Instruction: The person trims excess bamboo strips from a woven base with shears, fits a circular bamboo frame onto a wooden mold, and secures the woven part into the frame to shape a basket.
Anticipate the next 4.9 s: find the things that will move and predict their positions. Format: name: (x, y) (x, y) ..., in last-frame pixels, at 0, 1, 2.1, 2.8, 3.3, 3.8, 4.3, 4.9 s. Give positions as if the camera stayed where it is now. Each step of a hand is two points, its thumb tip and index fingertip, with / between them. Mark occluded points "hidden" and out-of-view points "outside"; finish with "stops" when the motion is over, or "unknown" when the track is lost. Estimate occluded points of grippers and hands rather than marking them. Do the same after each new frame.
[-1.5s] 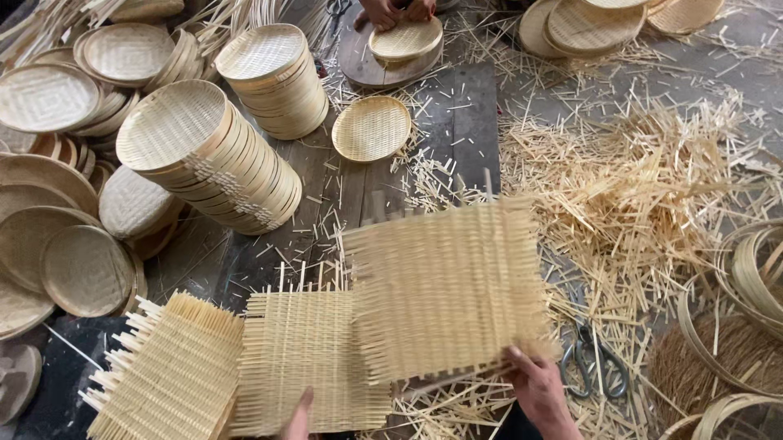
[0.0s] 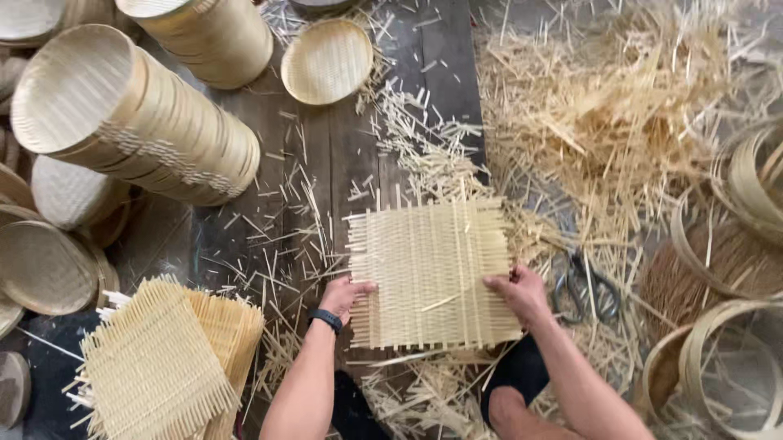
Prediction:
woven bamboo mat (basket base): (431, 275) (433, 259) (430, 259) (440, 254) stops
circular bamboo hoop: (740, 367) (740, 367) outside outside outside outside (333, 429) outside
left hand: (372, 286)/(370, 280) (423, 326)/(444, 277) (423, 339)/(439, 282) (478, 271)/(469, 232) (434, 283)/(455, 264) (401, 267)/(412, 329) (322, 246)/(339, 256) (339, 232)/(336, 259)
right hand: (487, 280)/(493, 276) (489, 275)/(497, 269) (676, 372)/(688, 368) (733, 341)/(727, 334) (471, 311)/(472, 278) (433, 314)/(442, 313) (561, 223)/(524, 230) (536, 232)/(527, 261)

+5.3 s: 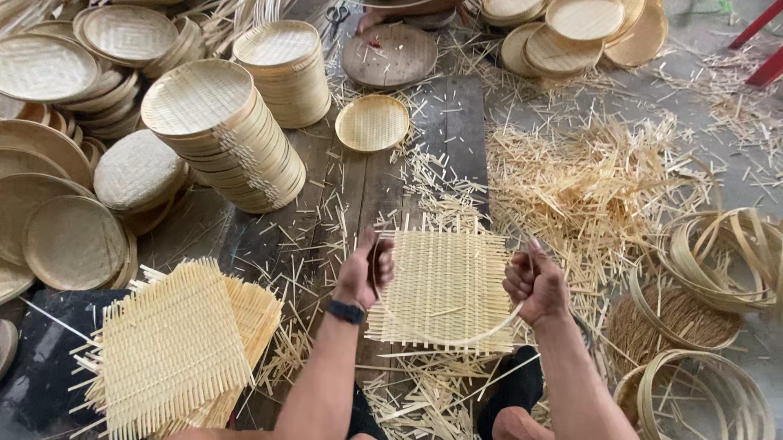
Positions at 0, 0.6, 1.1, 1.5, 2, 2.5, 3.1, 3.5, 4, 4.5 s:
woven bamboo mat (basket base): (440, 287) (440, 287) (440, 287) (440, 287) (440, 287) (436, 285) (444, 263) (443, 266) (437, 272) (429, 279)
circular bamboo hoop: (450, 287) (437, 254) (434, 280) (436, 283) (436, 289) (435, 293) (438, 280) (439, 280) (435, 279) (428, 283)
left hand: (367, 231)/(383, 252) (374, 249)/(376, 246) (385, 285)/(380, 278) (386, 285)/(380, 283) (386, 287)/(380, 285) (384, 290)/(378, 289) (423, 242)/(428, 239) (423, 238)/(429, 236) (426, 235)/(425, 236) (428, 238)/(423, 245)
right hand: (534, 241)/(523, 263) (497, 258)/(500, 250) (482, 282)/(488, 276) (484, 285)/(491, 281) (483, 287)/(489, 285) (484, 293)/(491, 290) (408, 335)/(412, 289) (424, 312)/(418, 283) (446, 237)/(441, 244) (450, 237)/(448, 242)

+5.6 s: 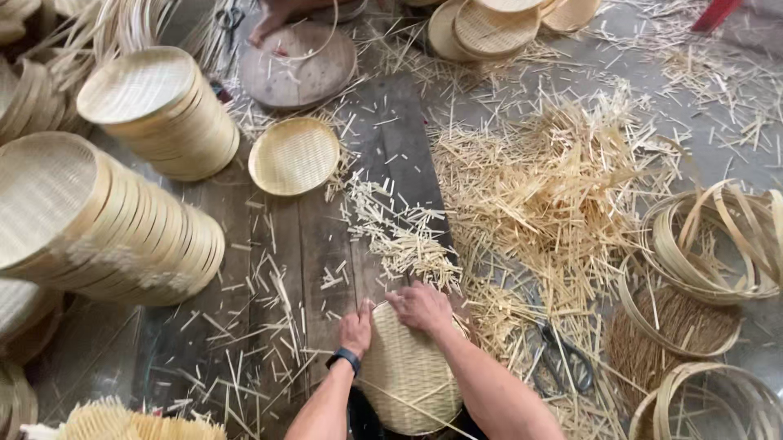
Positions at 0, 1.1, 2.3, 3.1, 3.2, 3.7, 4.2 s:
woven bamboo mat (basket base): (411, 367) (418, 414) (432, 381) (430, 394) (427, 388) (425, 391) (425, 385)
circular bamboo hoop: (411, 367) (411, 412) (429, 382) (428, 392) (426, 387) (424, 390) (425, 384)
round wooden mold: hidden (409, 406) (428, 379) (428, 392) (426, 387) stops
metal shears: (557, 352) (549, 361) (491, 355) (485, 353) (486, 348) stops
left hand: (369, 303)/(366, 322) (392, 421)/(364, 386) (455, 414)/(428, 342) (444, 439)/(444, 358) (457, 422)/(426, 351) (454, 418)/(411, 343) (442, 435)/(433, 344)
right hand: (390, 303)/(396, 297) (547, 388)/(565, 374) (502, 372)/(520, 354) (491, 356)/(512, 346) (500, 357)/(512, 348) (505, 352)/(518, 350) (499, 353)/(515, 337)

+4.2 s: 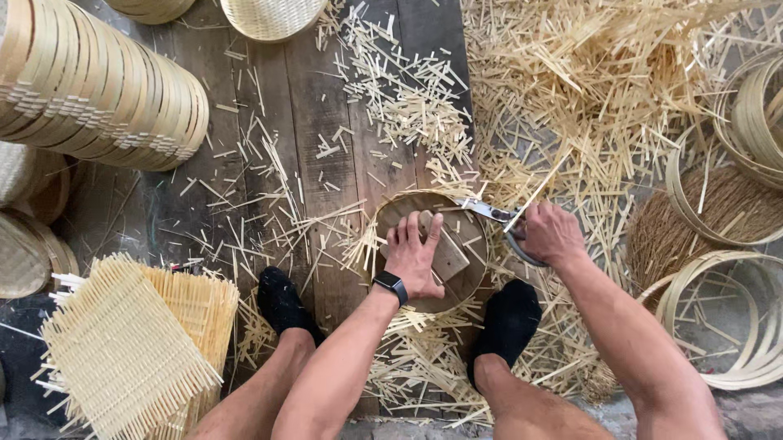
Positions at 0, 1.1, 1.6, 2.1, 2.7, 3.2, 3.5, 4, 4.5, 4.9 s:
woven bamboo mat (basket base): (428, 252) (423, 253) (426, 256) (427, 259) (428, 261) (425, 264) (427, 265) (424, 266) stops
circular bamboo hoop: (428, 251) (423, 255) (426, 256) (427, 259) (428, 261) (425, 264) (427, 265) (424, 266) stops
round wooden mold: (429, 251) (423, 255) (426, 256) (427, 259) (428, 259) (426, 261) (428, 265) (424, 265) stops
metal shears: (504, 220) (504, 228) (508, 228) (511, 228) (505, 238) (507, 233) (499, 232) (502, 230) (505, 243) (513, 229)
left hand: (439, 297)/(441, 214) (451, 283)/(435, 220) (456, 288)/(417, 219) (440, 304)/(437, 225) (456, 283)/(407, 216) (441, 301)/(425, 216) (437, 307)/(441, 222) (449, 297)/(443, 233) (442, 307)/(455, 247) (436, 310)/(451, 256)
right hand: (515, 229)/(537, 214) (520, 240)/(535, 234) (515, 232)/(532, 233) (517, 239)/(540, 224) (527, 248)/(535, 242) (520, 236)/(533, 233) (513, 236)/(526, 229) (515, 241)/(531, 227) (507, 256)/(538, 237) (532, 243)/(541, 241)

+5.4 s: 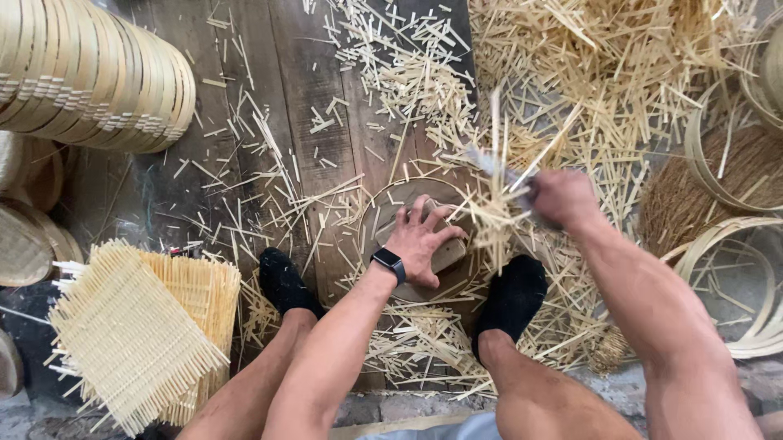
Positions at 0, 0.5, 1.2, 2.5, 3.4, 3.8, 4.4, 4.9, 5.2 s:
woven bamboo mat (basket base): (423, 240) (430, 235) (439, 245) (448, 228) (434, 229) (470, 204) (370, 203) (340, 139) outside
circular bamboo hoop: (423, 240) (430, 235) (439, 245) (448, 228) (434, 229) (473, 204) (370, 203) (340, 139) outside
round wooden mold: (425, 238) (432, 233) (438, 247) (444, 221) (429, 220) (476, 206) (516, 236) (544, 239) (499, 235)
metal shears: (516, 183) (617, 279) (580, 167) stops
left hand: (431, 286)/(459, 234) (458, 232)/(414, 200) (451, 181)/(439, 179) (385, 237)/(390, 236) (397, 263)/(389, 267) (435, 232)/(435, 197) (318, 196)/(335, 208) (319, 181)/(324, 183) (402, 197)/(408, 206)
right hand: (535, 194)/(546, 198) (597, 286)/(621, 295) (530, 218)/(541, 208) (505, 249)/(501, 247) (477, 252)/(503, 224) (482, 203)/(478, 194) (580, 247)/(527, 227) (595, 247)/(559, 234) (542, 238)/(517, 223)

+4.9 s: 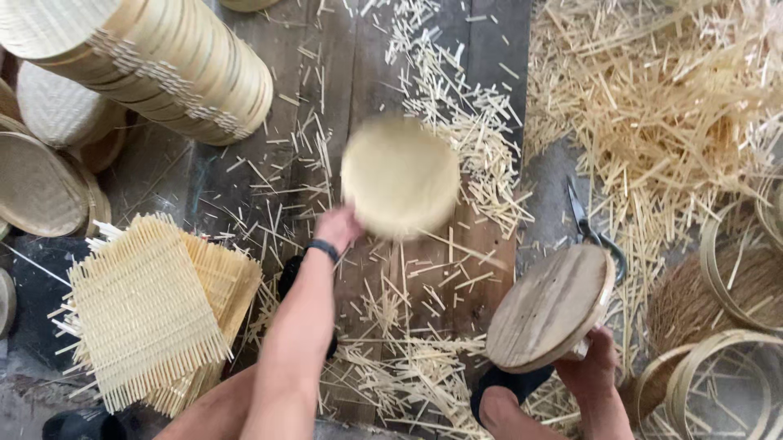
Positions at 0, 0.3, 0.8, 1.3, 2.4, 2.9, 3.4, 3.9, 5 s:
woven bamboo mat (basket base): (400, 177) (362, 28) stops
square woven bamboo mat: (147, 312) (147, 312) (147, 314) (128, 286) (464, 265) (458, 259) (459, 251) (457, 247) (469, 238)
circular bamboo hoop: (400, 177) (362, 28) stops
round wooden mold: (551, 307) (510, 294) (446, 250) (447, 250) hidden hidden hidden hidden hidden
left hand: (350, 207)/(352, 209) (427, 239)/(428, 248) (260, 273)/(196, 264) (314, 326)/(269, 309) (395, 335)/(408, 323) (398, 271)/(375, 250) (401, 252)/(383, 229) (441, 306)/(473, 265) (452, 306)/(484, 255)
right hand: (599, 325)/(565, 305) (551, 305)/(528, 286) (492, 299)/(483, 300) (505, 298)/(494, 301) (576, 272)/(548, 263) (515, 277)/(521, 269) (520, 269)/(524, 265) (542, 267)/(557, 257) (675, 384)/(728, 387)

